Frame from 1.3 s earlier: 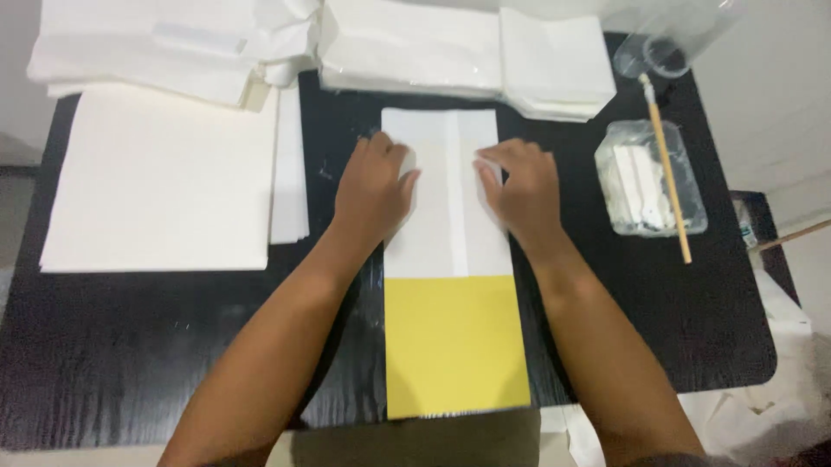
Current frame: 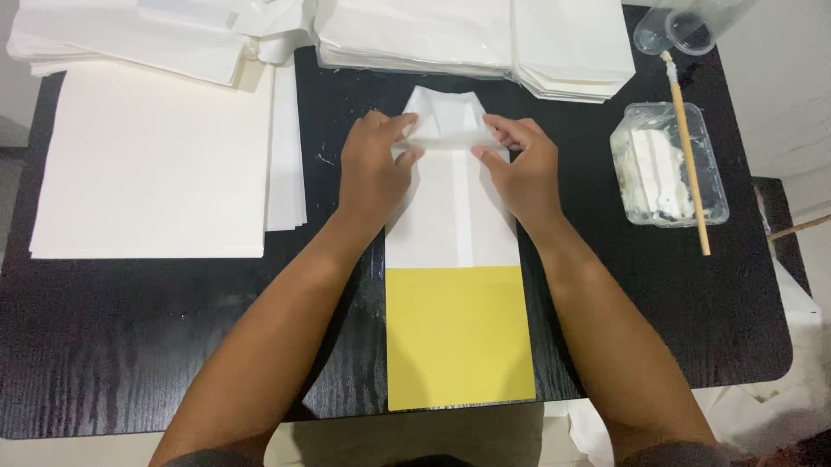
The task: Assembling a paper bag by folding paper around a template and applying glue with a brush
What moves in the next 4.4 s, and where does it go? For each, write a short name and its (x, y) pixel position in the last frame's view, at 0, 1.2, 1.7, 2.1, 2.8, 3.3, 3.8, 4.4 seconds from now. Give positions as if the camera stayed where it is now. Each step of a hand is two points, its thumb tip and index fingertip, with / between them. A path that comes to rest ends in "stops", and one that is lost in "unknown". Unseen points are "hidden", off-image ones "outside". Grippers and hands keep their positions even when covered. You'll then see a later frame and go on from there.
left hand: (416, 148)/(411, 120) (436, 162)/(437, 142) (434, 132)/(449, 130) (473, 153)/(461, 144) (498, 153)/(440, 151) (499, 150)/(448, 140) (465, 189)/(423, 94) (453, 191)/(472, 140)
right hand: (475, 149)/(486, 120) (500, 159)/(504, 114) (505, 160)/(502, 111) (498, 160)/(513, 108) (501, 160)/(523, 103) (502, 159)/(502, 109) (509, 166)/(487, 118) (491, 158)/(489, 119)

